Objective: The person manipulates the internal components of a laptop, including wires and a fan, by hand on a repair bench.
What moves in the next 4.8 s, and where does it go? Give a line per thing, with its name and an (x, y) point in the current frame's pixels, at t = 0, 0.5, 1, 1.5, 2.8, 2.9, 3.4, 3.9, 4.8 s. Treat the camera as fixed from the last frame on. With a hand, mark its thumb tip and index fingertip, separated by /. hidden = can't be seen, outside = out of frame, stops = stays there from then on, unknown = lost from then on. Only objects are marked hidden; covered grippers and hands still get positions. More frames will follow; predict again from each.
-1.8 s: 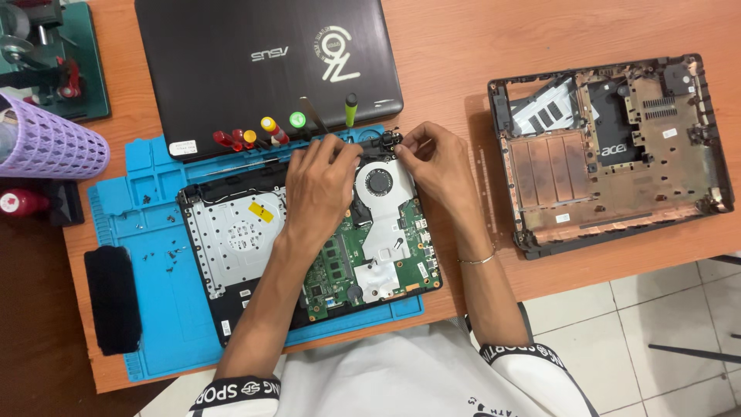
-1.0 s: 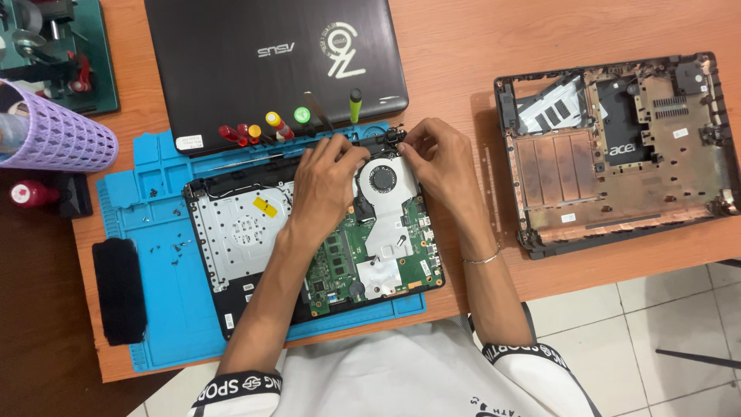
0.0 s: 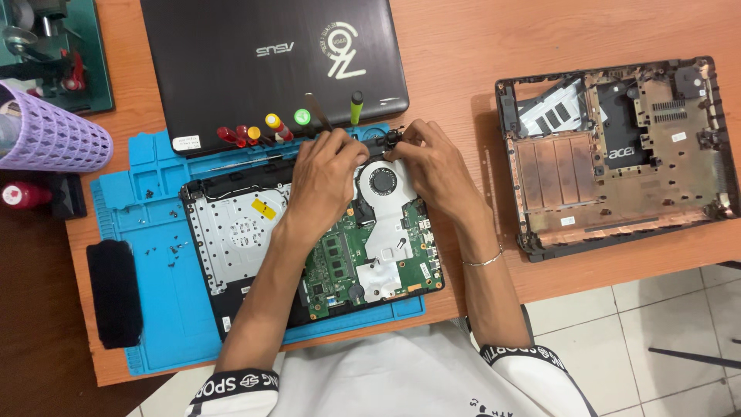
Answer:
thin black laptop cable: (376, 151) (375, 152) (376, 152) (373, 153) (366, 157) (366, 156) (365, 159) (364, 160) (356, 180)
left hand: (357, 159)/(363, 156) (363, 148)/(360, 147) (351, 163)/(363, 159) (351, 167)/(358, 160) (343, 187)/(350, 171) (343, 187)/(350, 171) (338, 202)/(350, 173) (348, 200)/(354, 187) (345, 203)/(349, 189)
right hand: (408, 163)/(390, 157) (407, 164)/(387, 154) (409, 163)/(387, 155) (411, 164)/(387, 153) (413, 167)/(386, 153) (413, 167)/(385, 153) (403, 160)/(386, 152) (397, 162)/(387, 154) (370, 187)/(359, 179)

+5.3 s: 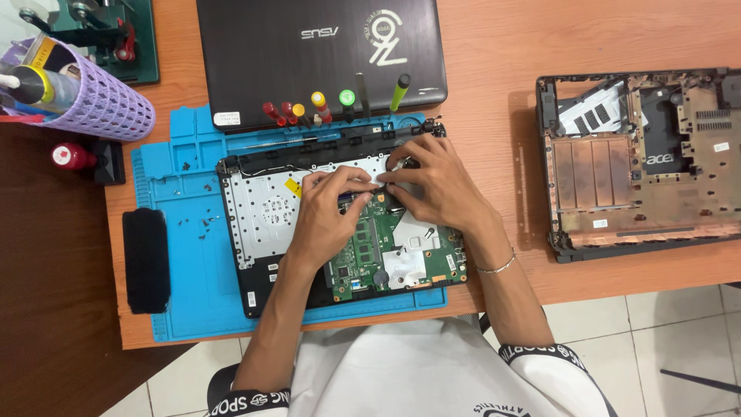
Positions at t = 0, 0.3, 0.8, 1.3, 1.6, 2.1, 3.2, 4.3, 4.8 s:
thin black laptop cable: (386, 174) (386, 174) (383, 167) stops
left hand: (370, 196)/(366, 181) (374, 198)/(370, 182) (375, 184)/(377, 177) (373, 183)/(375, 176) (373, 182)/(375, 178) (374, 182)/(374, 178) (370, 186)/(371, 178) (370, 180)/(373, 175) (370, 179)/(375, 175)
right hand: (391, 190)/(382, 181) (392, 189)/(388, 182) (395, 181)/(387, 169) (408, 159)/(398, 145) (418, 149)/(410, 136) (416, 149)/(409, 138) (388, 191)/(388, 182) stops

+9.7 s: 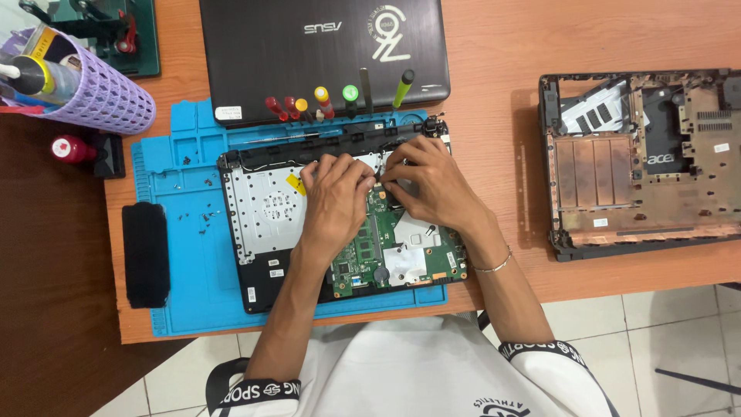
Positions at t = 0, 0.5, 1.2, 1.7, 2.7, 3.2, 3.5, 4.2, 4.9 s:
thin black laptop cable: (382, 163) (380, 164) (382, 163) (379, 156) (388, 149) (390, 146) (391, 145) (394, 145) (400, 144)
left hand: (369, 181)/(370, 180) (369, 194)/(364, 184) (377, 194)/(370, 183) (365, 181)/(360, 169) (380, 165)/(375, 156) (383, 153)/(380, 146) (382, 152)/(381, 146) (390, 152)/(389, 140) (384, 158)/(393, 144)
right hand: (389, 189)/(387, 184) (388, 191)/(387, 185) (386, 196)/(389, 184) (403, 168)/(402, 156) (416, 154)/(401, 142) (415, 152)/(404, 142) (417, 151)/(406, 143) (423, 162)/(403, 147) (434, 155)/(416, 141)

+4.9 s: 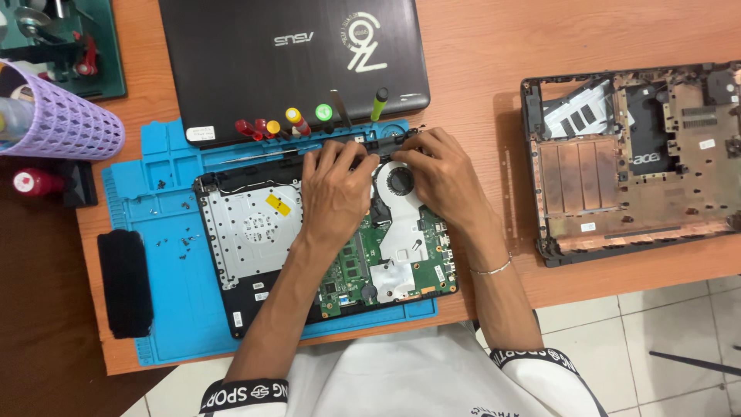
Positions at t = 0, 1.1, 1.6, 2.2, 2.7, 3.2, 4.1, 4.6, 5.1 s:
left hand: (367, 173)/(375, 160) (373, 178)/(377, 160) (374, 178)/(379, 163) (367, 173)/(363, 162) (366, 173)/(368, 159) (374, 169)/(371, 160) (378, 166)/(375, 153) (362, 180)/(368, 166) (367, 191)/(365, 175)

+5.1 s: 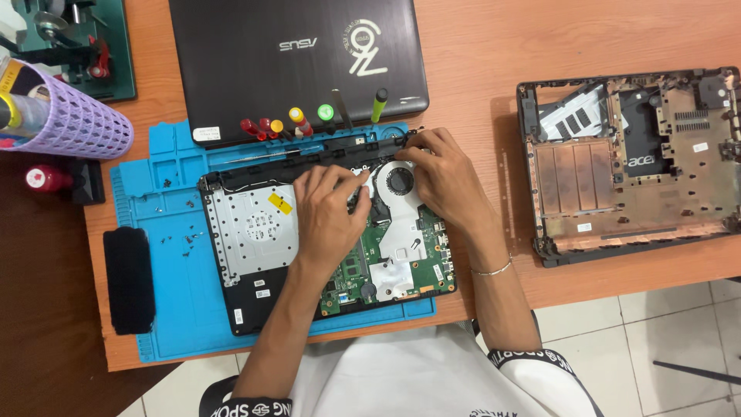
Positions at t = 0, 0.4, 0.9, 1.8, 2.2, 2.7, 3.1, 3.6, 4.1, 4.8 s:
left hand: (366, 190)/(365, 175) (365, 185)/(357, 184) (361, 177)/(352, 174) (365, 173)/(354, 162) (365, 172)/(361, 161) (368, 168)/(363, 165) (368, 164)/(362, 162) stops
right hand: (421, 166)/(400, 156) (409, 178)/(383, 165) (411, 177)/(380, 164) (414, 178)/(387, 167) (413, 178)/(388, 165) (414, 174)/(391, 163) stops

